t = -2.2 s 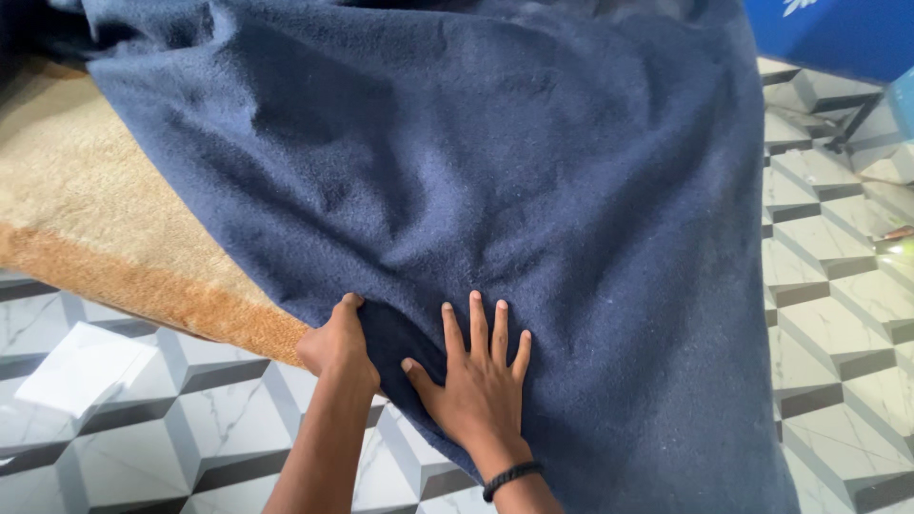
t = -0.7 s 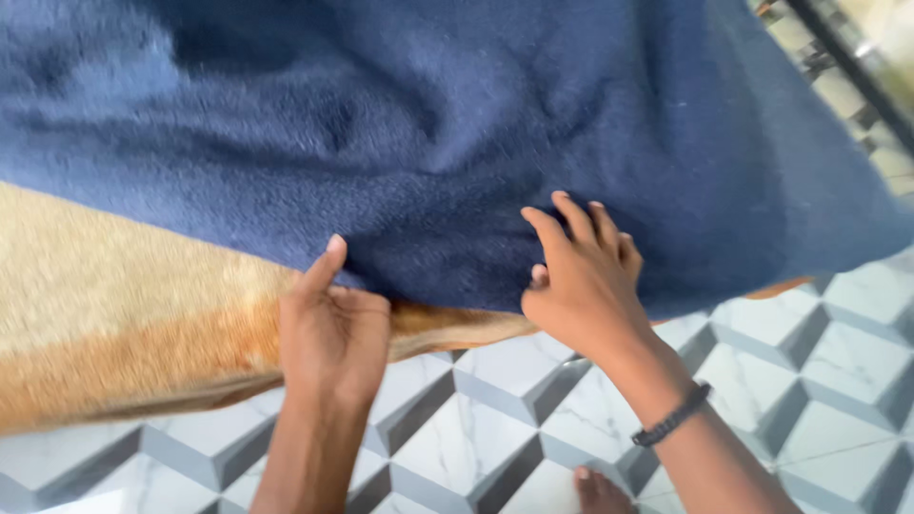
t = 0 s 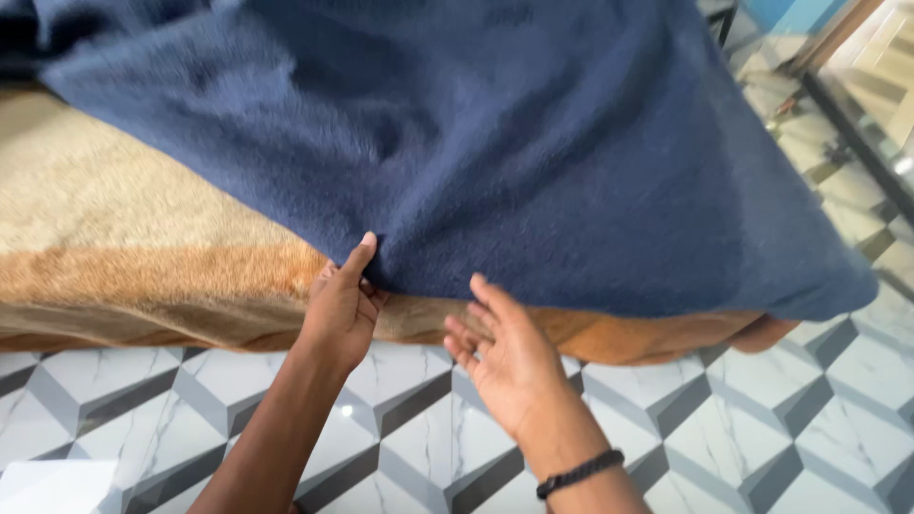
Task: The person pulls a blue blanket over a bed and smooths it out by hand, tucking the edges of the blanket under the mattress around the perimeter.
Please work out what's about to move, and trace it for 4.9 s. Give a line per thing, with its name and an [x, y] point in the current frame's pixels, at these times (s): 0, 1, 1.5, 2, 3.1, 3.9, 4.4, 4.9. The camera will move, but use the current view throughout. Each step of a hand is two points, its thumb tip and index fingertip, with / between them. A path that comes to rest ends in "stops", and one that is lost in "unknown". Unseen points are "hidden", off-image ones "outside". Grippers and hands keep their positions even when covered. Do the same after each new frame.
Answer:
navy blue blanket: [471, 128] [404, 138] [421, 133] [429, 129] [407, 119] [400, 120] [382, 126] [363, 128]
left hand: [368, 233]/[367, 236] [294, 209]/[307, 209] [319, 238]/[323, 245] [273, 209]/[295, 223] [262, 209]/[285, 214] [273, 235]/[298, 246] [221, 213]/[238, 204] [133, 227]/[178, 215]
right hand: [476, 287]/[478, 292] [433, 267]/[449, 291] [457, 278]/[467, 290] [511, 259]/[502, 258] [419, 276]/[418, 291] [400, 297]/[382, 293] [375, 284]/[380, 271] [378, 294]/[381, 298]

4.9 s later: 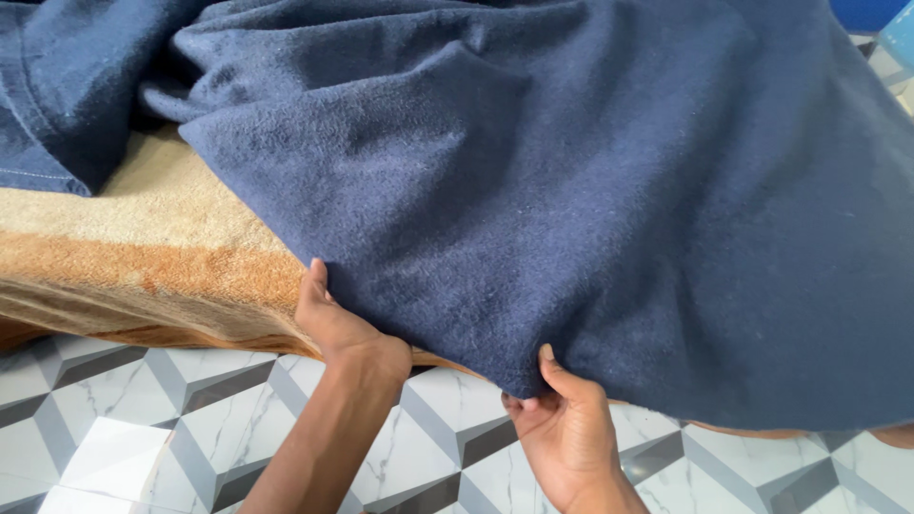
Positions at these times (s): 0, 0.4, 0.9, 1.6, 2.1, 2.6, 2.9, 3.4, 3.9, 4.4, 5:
navy blue blanket: [550, 171] [530, 171] [508, 159] [464, 147] [474, 155] [458, 152] [450, 149] [452, 153] [441, 156] [424, 122] [428, 117]
left hand: [316, 255]/[344, 241] [346, 273]/[366, 262] [320, 259]/[307, 241] [302, 242]/[314, 240] [303, 274]/[307, 275] [248, 248]/[271, 247] [276, 253]/[290, 245] [246, 244]/[269, 240] [261, 247]/[279, 250] [259, 203]/[292, 214] [242, 147]/[297, 185]
right hand: [543, 349]/[542, 352] [486, 340]/[475, 346] [481, 334]/[476, 326] [411, 313]/[395, 305] [421, 330]/[421, 325] [383, 308]/[384, 298] [393, 312]/[378, 308] [371, 360]/[373, 330] [362, 356]/[364, 351] [371, 275]/[348, 283] [354, 303]/[343, 316]

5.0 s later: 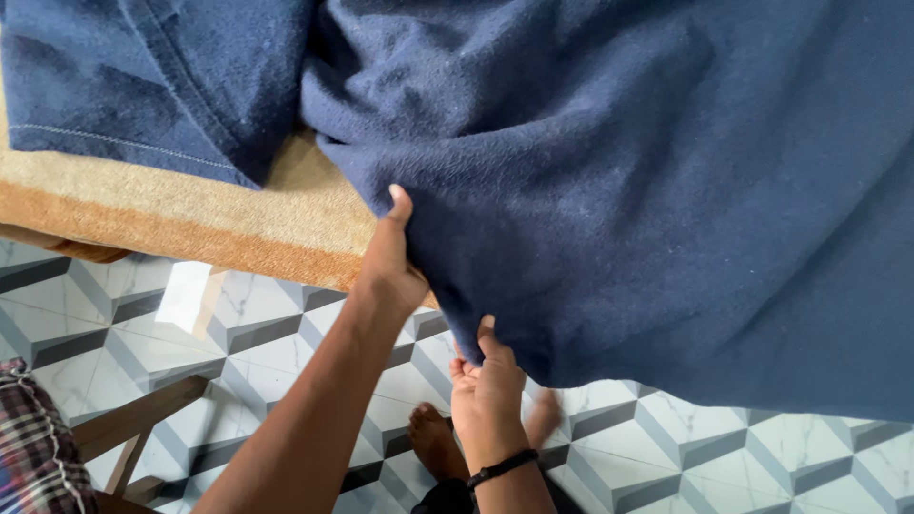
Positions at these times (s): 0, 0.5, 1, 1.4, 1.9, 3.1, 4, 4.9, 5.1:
navy blue blanket: [571, 150] [579, 145] [566, 147] [543, 136] [535, 175] [516, 178] [502, 177] [464, 184] [463, 187]
left hand: [400, 181]/[432, 195] [368, 219]/[396, 213] [394, 209]/[416, 213] [381, 168]/[417, 175] [436, 199]/[440, 211] [389, 225]/[411, 233] [393, 262]/[400, 266] [359, 244]/[381, 240] [369, 253]/[385, 247]
right hand: [493, 317]/[480, 322] [519, 330]/[507, 327] [490, 263]/[468, 262] [488, 284]/[476, 285] [498, 307]/[492, 320] [457, 313]/[458, 320] [441, 303]/[437, 308] [435, 317]/[450, 302] [414, 305]/[405, 291]

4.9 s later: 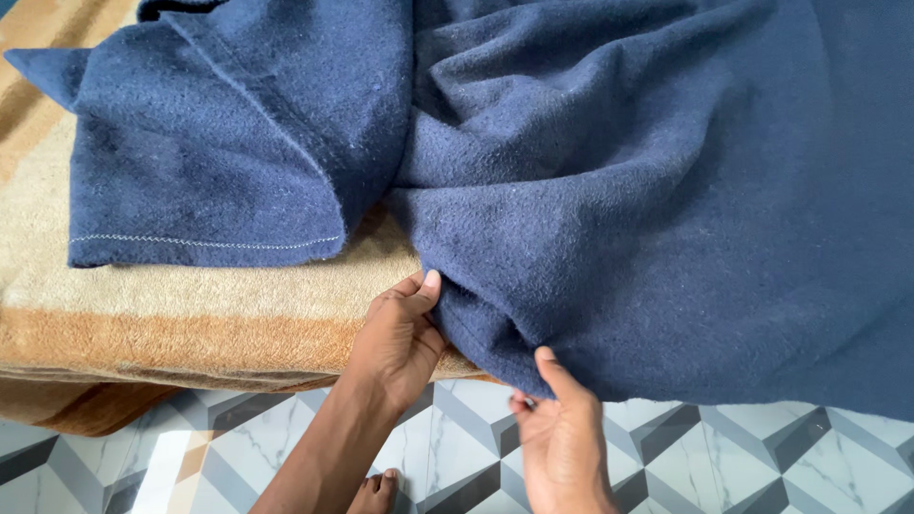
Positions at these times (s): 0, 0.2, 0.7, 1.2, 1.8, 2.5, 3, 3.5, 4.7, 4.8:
navy blue blanket: [564, 171] [571, 167] [540, 168] [542, 171] [552, 167] [551, 171] [559, 178] [565, 178] [592, 186] [590, 185]
left hand: [432, 274]/[456, 268] [448, 282]/[466, 274] [440, 300]/[458, 295] [396, 276]/[418, 260] [433, 310]/[438, 302] [371, 260]/[380, 271] [358, 255]/[362, 271] [376, 267]/[380, 295] [484, 352]/[457, 354] [482, 352]/[448, 341]
right hand: [549, 357]/[555, 340] [532, 335]/[498, 332] [500, 359]/[506, 345] [493, 366]/[491, 342] [509, 350]/[515, 309] [537, 344]/[547, 317] [610, 337]/[592, 318] [584, 344]/[586, 337] [602, 382]/[576, 389] [643, 383]/[613, 379]

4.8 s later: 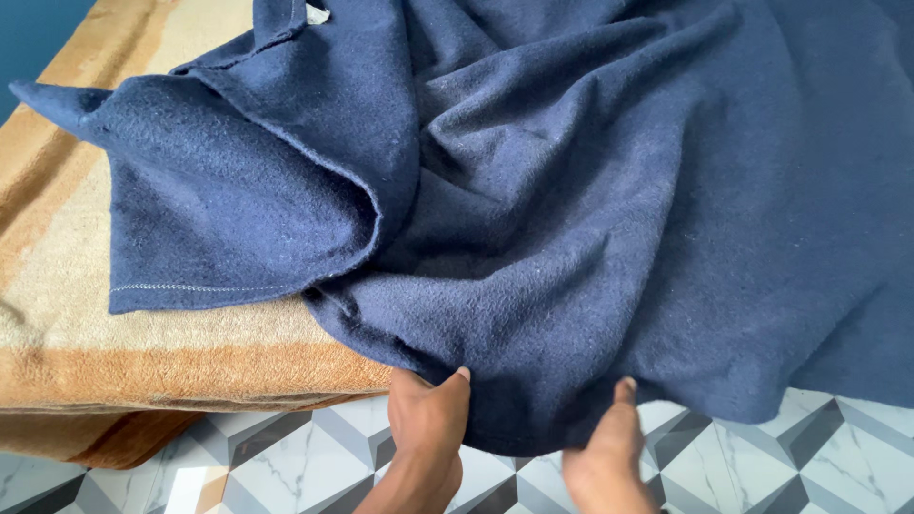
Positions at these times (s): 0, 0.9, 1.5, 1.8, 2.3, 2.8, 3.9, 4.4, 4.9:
navy blue blanket: [557, 193] [541, 198] [532, 202] [537, 204] [543, 201] [527, 207] [523, 217] [533, 213] [508, 187]
left hand: [465, 368]/[432, 359] [474, 349]/[454, 339] [488, 374]/[483, 344] [490, 387]/[486, 368] [406, 333]/[373, 345] [335, 292]/[329, 315] [278, 296]/[306, 287] [242, 291]/[241, 275] [218, 332]/[190, 311]
right hand: [629, 381]/[601, 380] [680, 338]/[664, 362] [657, 359]/[658, 378] [644, 362]/[649, 387] [559, 356]/[607, 395] [464, 371]/[547, 314] [439, 400]/[430, 388] [439, 411]/[428, 371] [450, 412]/[418, 354]

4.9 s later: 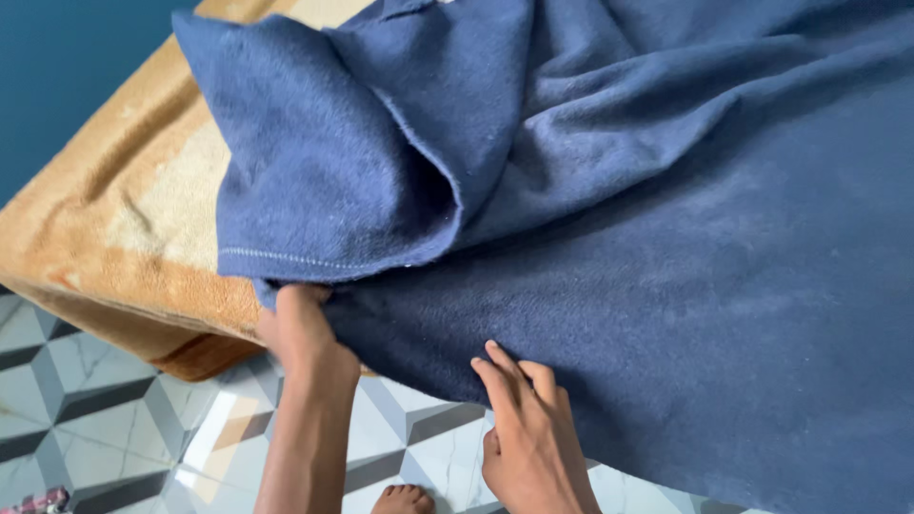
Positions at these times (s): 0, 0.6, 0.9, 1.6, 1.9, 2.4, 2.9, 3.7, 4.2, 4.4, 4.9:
navy blue blanket: [621, 214] [566, 167] [602, 67] outside outside outside [477, 0] [363, 123] [406, 127] [398, 124] [327, 125]
left hand: [315, 280]/[298, 256] [306, 223]/[316, 206] [263, 176]/[350, 194] [260, 97]/[308, 128] [254, 0]/[292, 49] outside/[205, 35] [204, 61]/[218, 93] [210, 155]/[249, 154] [161, 143]/[170, 127] [131, 137]/[127, 123] outside
right hand: [498, 423]/[483, 357] [386, 334]/[401, 238] [349, 253]/[359, 151] [308, 136]/[311, 97] [275, 164]/[269, 131] [215, 158]/[297, 74] [279, 224]/[309, 195] [297, 275]/[317, 216] [300, 283]/[316, 230] [316, 277]/[309, 223] [295, 260]/[287, 231]

